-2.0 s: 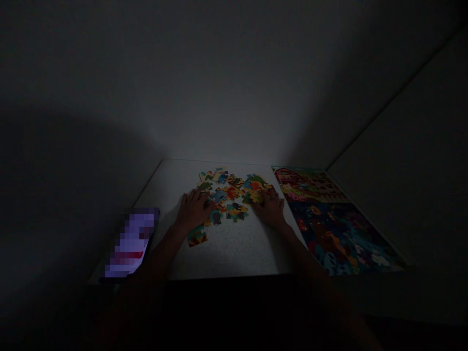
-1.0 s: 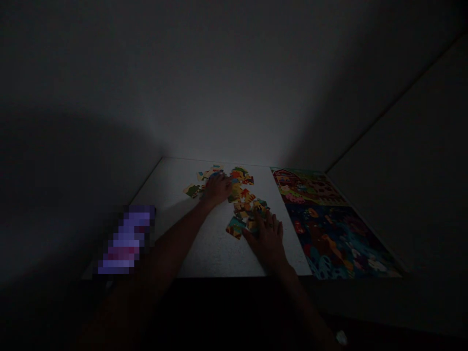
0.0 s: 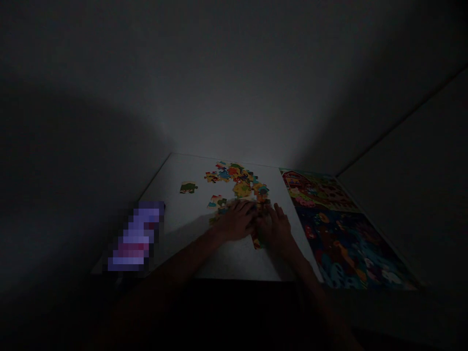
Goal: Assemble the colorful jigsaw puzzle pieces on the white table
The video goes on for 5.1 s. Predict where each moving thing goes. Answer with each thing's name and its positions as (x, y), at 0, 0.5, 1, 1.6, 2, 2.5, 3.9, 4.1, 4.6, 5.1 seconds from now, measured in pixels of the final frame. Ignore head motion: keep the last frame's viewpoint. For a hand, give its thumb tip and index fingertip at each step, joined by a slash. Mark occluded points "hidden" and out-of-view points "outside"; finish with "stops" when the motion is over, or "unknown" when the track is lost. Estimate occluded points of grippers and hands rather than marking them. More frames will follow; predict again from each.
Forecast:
pile of colorful jigsaw pieces: (240, 193) (241, 187) (237, 190) (250, 188) (245, 186) (238, 192) (239, 189) (244, 186) stops
left hand: (255, 227)/(259, 214) (220, 177)/(218, 171) (234, 220)/(234, 206) (250, 180)/(251, 176) (230, 187)/(228, 178) (237, 237)/(235, 215) (231, 217)/(228, 203) (239, 231)/(241, 217) (259, 245)/(267, 234) (248, 252)/(257, 239)
right hand: (255, 217)/(264, 204) (265, 202)/(276, 196) (250, 190)/(256, 181) (272, 219)/(278, 209) (265, 193)/(274, 187) (256, 198)/(260, 190) (241, 231)/(256, 210) (258, 219)/(269, 207) (254, 187)/(257, 180) (257, 206)/(263, 194)

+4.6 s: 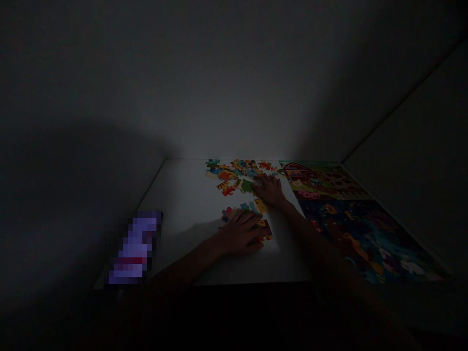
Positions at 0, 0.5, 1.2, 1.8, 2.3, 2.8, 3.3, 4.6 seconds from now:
pile of colorful jigsaw pieces: (241, 185) (239, 184) (243, 187) (246, 180) (236, 183) (234, 182) (236, 179) (232, 177)
green jigsaw piece: (247, 185) (247, 185) (247, 185) (230, 200) (221, 209) (228, 217) (229, 203) (235, 240)
left hand: (262, 246)/(270, 233) (250, 254)/(259, 240) (249, 242)/(256, 233) (254, 185)/(258, 181) (216, 199)/(216, 189) (233, 211)/(232, 197) (219, 195)/(221, 189) (224, 255)/(237, 243)
right hand: (253, 185)/(256, 177) (257, 205)/(263, 191) (260, 221)/(265, 205) (245, 242)/(266, 219) (235, 214)/(240, 192) (248, 180)/(246, 178) (248, 193)/(247, 186) (247, 212)/(242, 210)

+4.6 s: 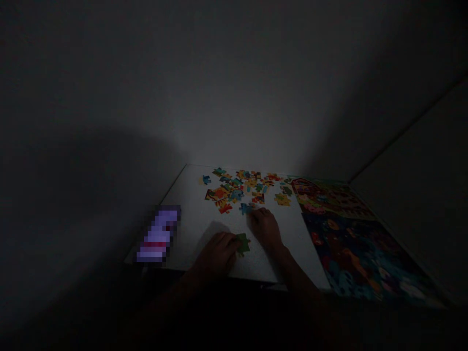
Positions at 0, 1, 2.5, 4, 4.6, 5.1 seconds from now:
green jigsaw piece: (242, 244) (235, 248) hidden (233, 249) hidden hidden
orange striped jigsaw piece: (224, 206) (228, 210) (212, 248) (226, 235) (235, 249) hidden
orange and yellow jigsaw piece: (220, 194) (220, 194) hidden (245, 215) (240, 230) (233, 249)
blue and yellow jigsaw piece: (247, 209) (258, 213) stops
left hand: (232, 256)/(244, 247) (229, 263)/(235, 250) (229, 259)/(231, 251) (217, 246)/(212, 234) (227, 259)/(225, 236) (228, 259)/(227, 235)
right hand: (254, 221)/(250, 219) (231, 216)/(235, 213) unknown

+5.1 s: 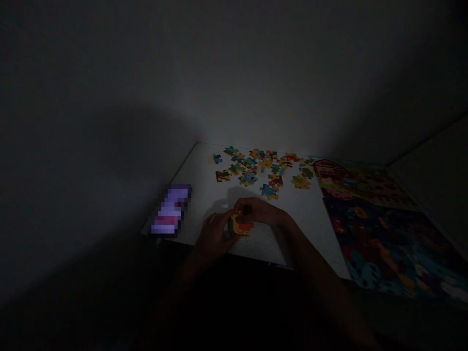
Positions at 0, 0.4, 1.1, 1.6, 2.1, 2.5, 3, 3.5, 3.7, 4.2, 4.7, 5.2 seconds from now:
brown patterned jigsaw piece: (223, 175) (223, 175) (224, 181) (249, 195) (241, 226) (239, 223) (240, 223) (240, 222) (240, 224) (240, 223) hidden hidden
yellow jigsaw piece: (301, 182) (301, 182) (301, 182) (301, 182) (301, 182) (301, 182) (301, 179) (300, 187) (300, 190) (273, 193) (243, 220) (243, 222)
right hand: (238, 222)/(237, 215) (237, 215)/(235, 211) (219, 187)/(224, 177) (242, 186)/(243, 185) (233, 219)/(234, 215) (237, 213)/(233, 211) (297, 178)/(305, 173) (294, 187)/(309, 186) (294, 190)/(311, 189) (276, 186)/(280, 185) (243, 213)/(241, 206) (244, 207)/(244, 206)

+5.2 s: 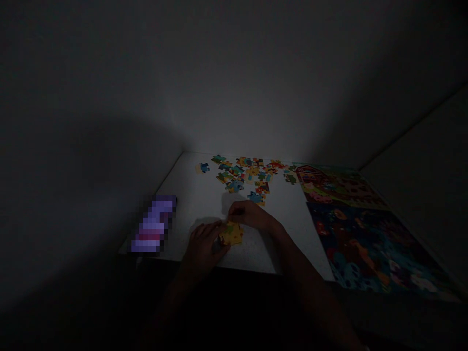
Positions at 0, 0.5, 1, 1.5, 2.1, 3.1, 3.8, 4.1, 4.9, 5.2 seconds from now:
red and yellow jigsaw piece: (262, 187) (260, 188) (265, 195) (255, 203) (231, 235) stops
left hand: (223, 244)/(226, 228) (221, 243)/(225, 230) (222, 244)/(226, 226) (221, 244)/(224, 224) (222, 245)/(226, 226) (220, 247)/(224, 233) (219, 246)/(223, 240) (220, 247)/(226, 232) (222, 248)/(227, 238) (221, 248)/(227, 237)
right hand: (232, 217)/(232, 216) (259, 190)/(266, 183) (264, 196)/(272, 192) (254, 200)/(253, 194) (229, 224)/(238, 220) (236, 192)/(242, 182) (239, 195)/(244, 186) (241, 195)/(248, 187) (239, 192)/(244, 183) (239, 191)/(244, 185)

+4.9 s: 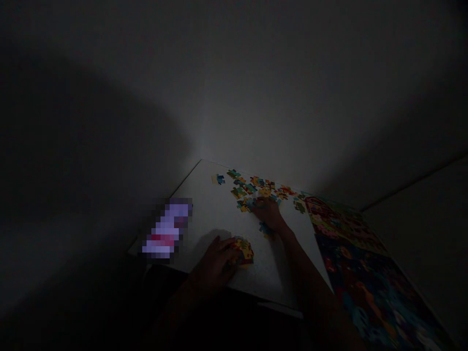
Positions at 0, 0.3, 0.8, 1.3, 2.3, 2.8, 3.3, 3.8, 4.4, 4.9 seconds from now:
blue and green jigsaw piece: (252, 204) (254, 205) (237, 204) (214, 204) stops
blue and yellow jigsaw piece: (265, 228) (265, 228) (265, 228) (265, 228) (265, 228) (265, 228) (269, 230) (251, 217) stops
cream, blue and pink jigsaw piece: hidden hidden (263, 205) (260, 204) (268, 211) (275, 214) (244, 257) (246, 255) stops
teal jigsaw piece: hidden hidden hidden hidden (279, 200) (279, 200) (279, 200) (278, 199) (278, 214) (251, 237)
left hand: (234, 266)/(240, 256) (233, 265)/(240, 255) (232, 265)/(239, 257) (236, 265)/(241, 255) (235, 264)/(238, 252) (235, 262)/(237, 244) (233, 264)/(239, 248) (237, 264)/(241, 246) (237, 263)/(241, 247) (236, 261)/(235, 234)
right hand: (252, 210)/(257, 202) (252, 209)/(256, 204) (238, 209)/(242, 199) (258, 211)/(261, 200) (265, 216)/(267, 208) (265, 217)/(270, 215) (270, 237)/(268, 231) (277, 202)/(277, 196) (276, 214)/(277, 215) (251, 241)/(245, 229)

